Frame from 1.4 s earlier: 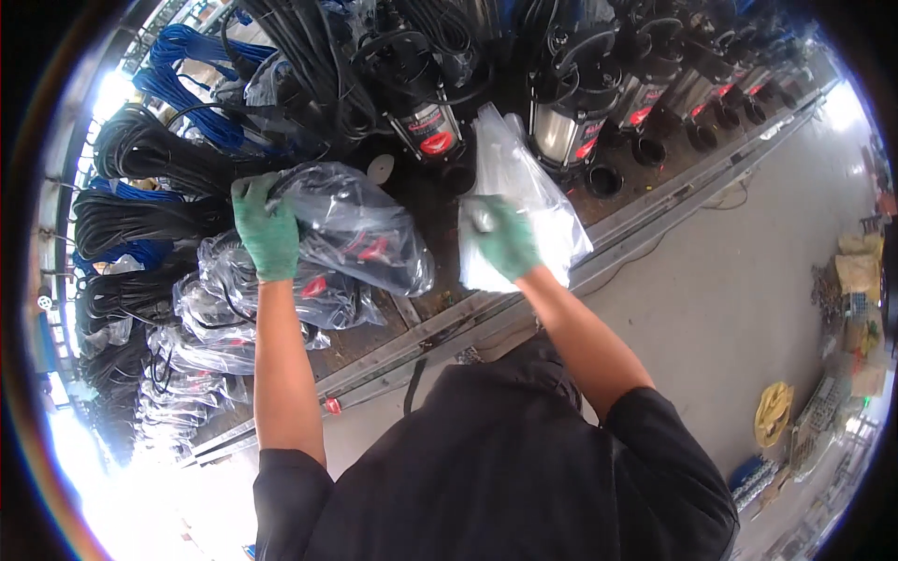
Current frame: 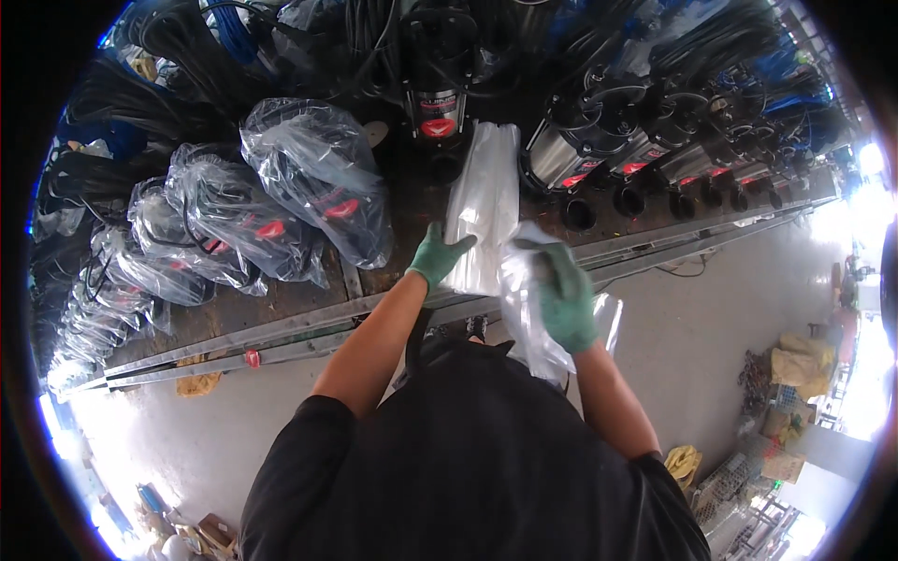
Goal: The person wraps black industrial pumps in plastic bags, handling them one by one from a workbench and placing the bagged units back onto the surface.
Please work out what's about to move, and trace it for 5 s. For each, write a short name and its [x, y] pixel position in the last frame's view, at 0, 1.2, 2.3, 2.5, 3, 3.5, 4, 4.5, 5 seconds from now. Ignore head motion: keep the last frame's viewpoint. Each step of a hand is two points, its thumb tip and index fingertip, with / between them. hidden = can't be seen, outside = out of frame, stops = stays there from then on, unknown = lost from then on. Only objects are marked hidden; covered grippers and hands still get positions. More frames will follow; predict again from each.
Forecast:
stack of clear plastic bags: [481, 210] [777, 261] [711, 192] stops
single clear plastic bag: [540, 309] [683, 355] [772, 254] [775, 244] [713, 243] [668, 242] [654, 238] [622, 237] [664, 253]
left hand: [477, 244]/[439, 223] [686, 313]/[699, 296] [698, 234]/[693, 231] [720, 248]/[712, 245] [658, 218]/[656, 218] [621, 240]/[615, 241] [618, 235]/[613, 237] [598, 249]/[585, 249] [534, 246]/[535, 248]
right hand: [548, 256]/[546, 244] [701, 310]/[709, 296] [781, 227]/[775, 215] [808, 240]/[796, 220] [766, 236]/[759, 227] [712, 222]/[721, 213] [621, 261]/[626, 236] [608, 253]/[604, 240] [798, 239]/[808, 220]

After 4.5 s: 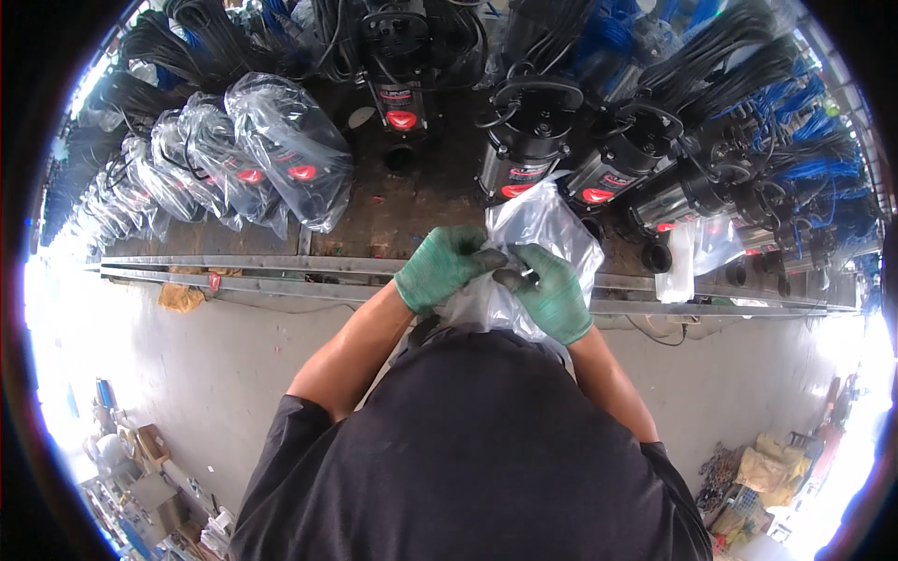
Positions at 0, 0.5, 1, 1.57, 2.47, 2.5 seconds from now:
single clear plastic bag: [533, 255] [557, 277] [585, 281] [568, 287] [481, 275] [481, 277]
left hand: [498, 260]/[491, 259] [435, 241]/[442, 246] [440, 250]/[437, 247] [470, 264]/[457, 257] [342, 257]/[351, 260] [340, 260]/[350, 265]
right hand: [510, 268]/[510, 254] [762, 304]/[783, 281] [786, 325]/[793, 299] [458, 266]/[469, 265] [502, 228]/[503, 240] [502, 229]/[501, 240]

